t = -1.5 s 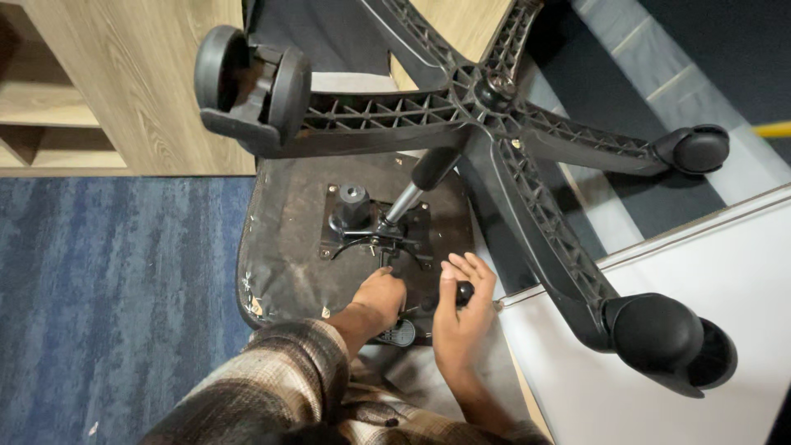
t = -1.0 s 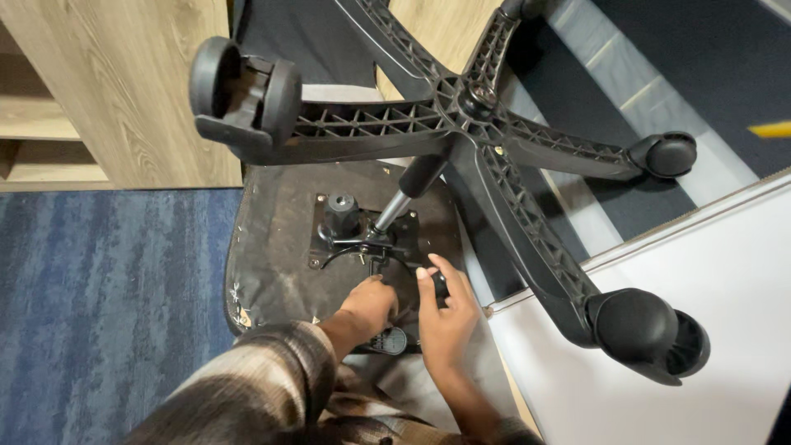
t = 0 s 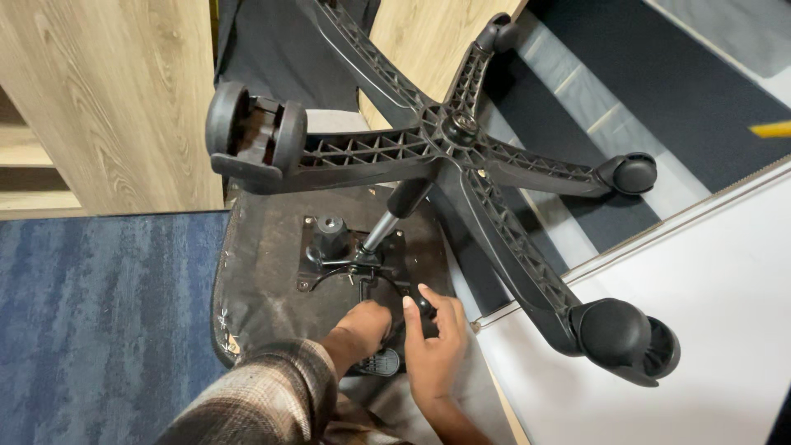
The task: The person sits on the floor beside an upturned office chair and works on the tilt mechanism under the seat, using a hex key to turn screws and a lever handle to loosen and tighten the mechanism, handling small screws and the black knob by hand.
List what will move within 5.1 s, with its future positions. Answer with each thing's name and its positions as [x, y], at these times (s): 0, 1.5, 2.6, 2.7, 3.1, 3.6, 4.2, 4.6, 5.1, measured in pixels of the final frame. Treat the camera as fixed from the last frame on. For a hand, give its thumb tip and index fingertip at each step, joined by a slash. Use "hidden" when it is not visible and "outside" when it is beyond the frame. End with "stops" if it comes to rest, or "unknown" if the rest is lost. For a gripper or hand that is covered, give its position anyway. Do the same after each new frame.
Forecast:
right hand: [408, 302]/[420, 287] [413, 293]/[420, 290] [411, 299]/[420, 296] [418, 299]/[422, 287] [416, 297]/[423, 294] [423, 297]/[430, 291] [417, 295]/[424, 288] [422, 295]/[427, 285] [422, 291]/[431, 287]

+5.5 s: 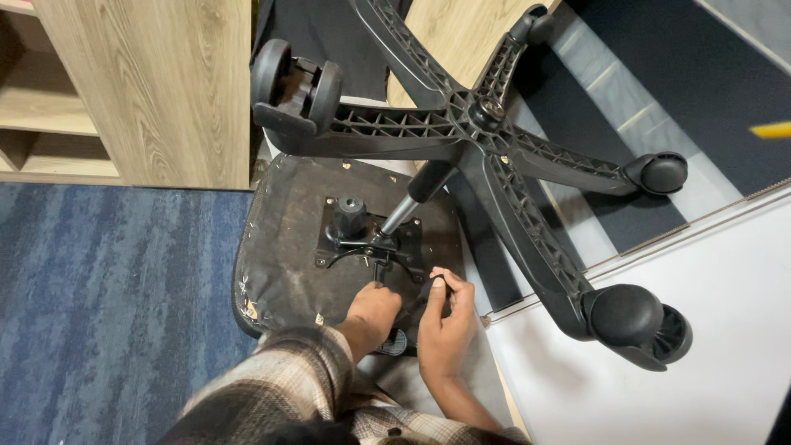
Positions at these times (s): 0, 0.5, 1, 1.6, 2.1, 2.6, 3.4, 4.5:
left hand: [383, 315]/[388, 315] [386, 318]/[390, 318] [412, 305]/[426, 268] [424, 298]/[435, 248] [439, 311]/[444, 270] [432, 300]/[439, 261] [445, 288]/[445, 266] [438, 294]/[450, 246]
right hand: [436, 281]/[439, 277] [432, 281]/[440, 275] [433, 270]/[447, 274] [426, 275]/[436, 272] [437, 290]/[451, 291] [434, 284]/[443, 280] [438, 277]/[446, 273] [436, 280]/[446, 280]

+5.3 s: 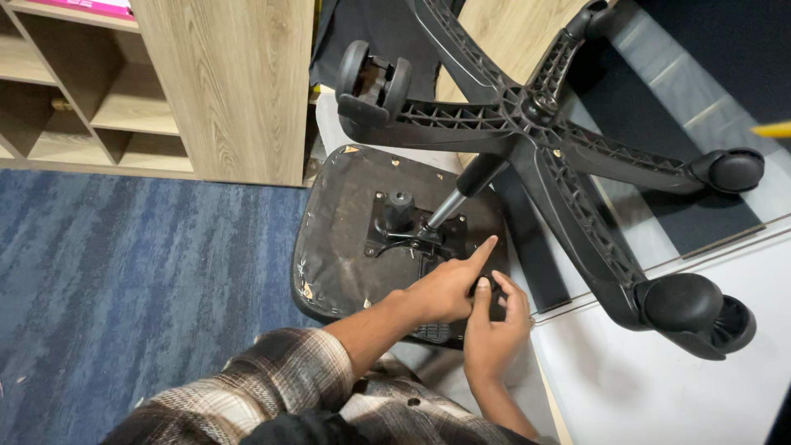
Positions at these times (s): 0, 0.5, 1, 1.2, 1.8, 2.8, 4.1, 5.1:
left hand: [479, 294]/[488, 237] [478, 294]/[494, 242] [477, 292]/[490, 253] [478, 294]/[488, 240] [475, 290]/[492, 242] [476, 297]/[482, 253] [482, 290]/[483, 261] [476, 288]/[476, 270]

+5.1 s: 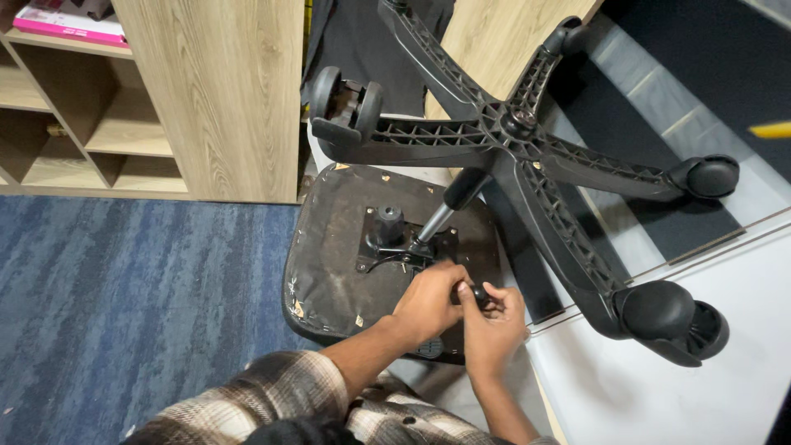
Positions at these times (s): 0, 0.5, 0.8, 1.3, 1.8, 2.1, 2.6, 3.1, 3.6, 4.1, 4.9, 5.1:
left hand: [469, 301]/[468, 283] [465, 301]/[469, 277] [465, 306]/[476, 262] [463, 314]/[475, 262] [467, 316]/[477, 262] [460, 317]/[476, 260] [472, 328]/[481, 283] [473, 308]/[477, 267] [473, 308]/[480, 268] [468, 313]/[468, 263] [467, 312]/[475, 269] [471, 309]/[477, 269]
right hand: [464, 288]/[483, 290] [462, 285]/[475, 288] [476, 292]/[478, 282] [477, 295]/[480, 282] [484, 299]/[488, 285] [475, 299]/[477, 289] [484, 305]/[481, 292] [470, 297]/[481, 287] [465, 294]/[477, 292] [461, 294]/[473, 293] [475, 297]/[481, 289] [472, 295]/[479, 289]

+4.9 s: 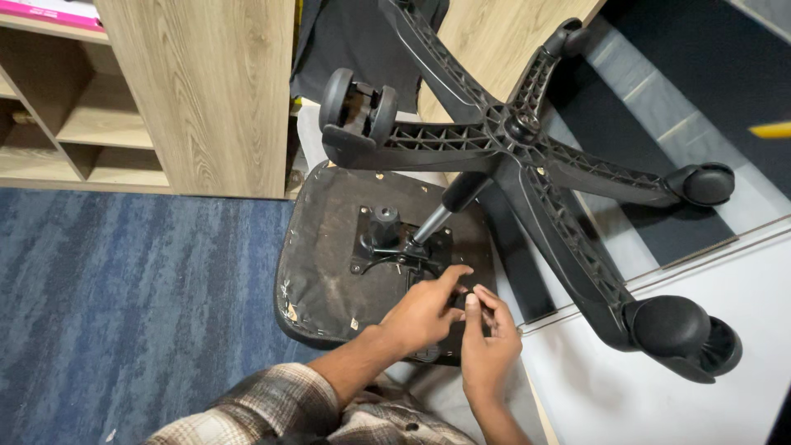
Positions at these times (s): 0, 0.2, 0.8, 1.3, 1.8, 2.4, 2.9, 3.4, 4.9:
left hand: [461, 313]/[470, 270] [466, 310]/[472, 270] [467, 322]/[474, 280] [474, 309]/[474, 281] [474, 307]/[475, 289] [473, 311]/[481, 293] [470, 316]/[472, 269] [462, 320]/[468, 264] [449, 324]/[463, 278]
right hand: [470, 298]/[475, 290] [467, 296]/[473, 290] [471, 300]/[479, 290] [478, 302]/[493, 298] [476, 292]/[490, 299] [466, 300]/[481, 306] [457, 286]/[470, 291] [460, 290]/[468, 290] [459, 303]/[461, 291]

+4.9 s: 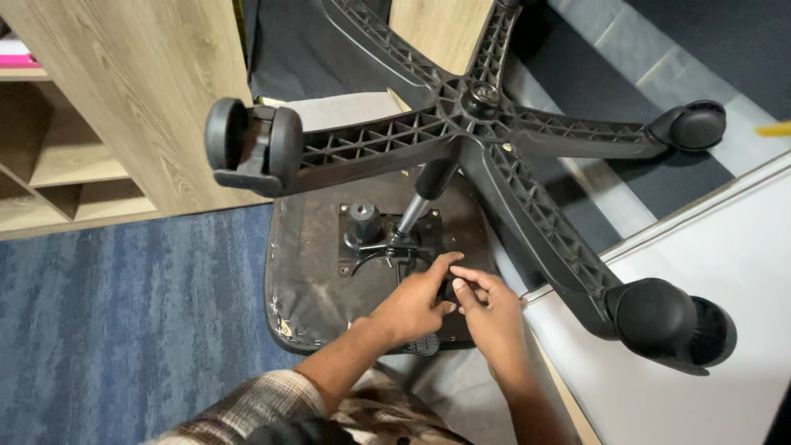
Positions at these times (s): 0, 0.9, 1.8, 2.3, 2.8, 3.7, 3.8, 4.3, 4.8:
black-handled screwdriver: [449, 290] [446, 294] [457, 301] [461, 300] [461, 306] [459, 301] [456, 294] [459, 304] [456, 302]
left hand: [450, 309]/[458, 259] [454, 312]/[457, 264] [426, 304]/[427, 299] [441, 329]/[428, 318] [440, 319]/[434, 312] [434, 319]/[425, 310] [433, 317]/[426, 310] [446, 319]/[427, 315] [445, 316]/[429, 317]
right hand: [457, 286]/[457, 272] [449, 287]/[460, 279] [468, 281]/[465, 278] [468, 278]/[473, 276] [476, 285]/[476, 280] [463, 284]/[467, 286] [462, 285]/[465, 279] [471, 288]/[471, 280] [465, 285]/[471, 275]

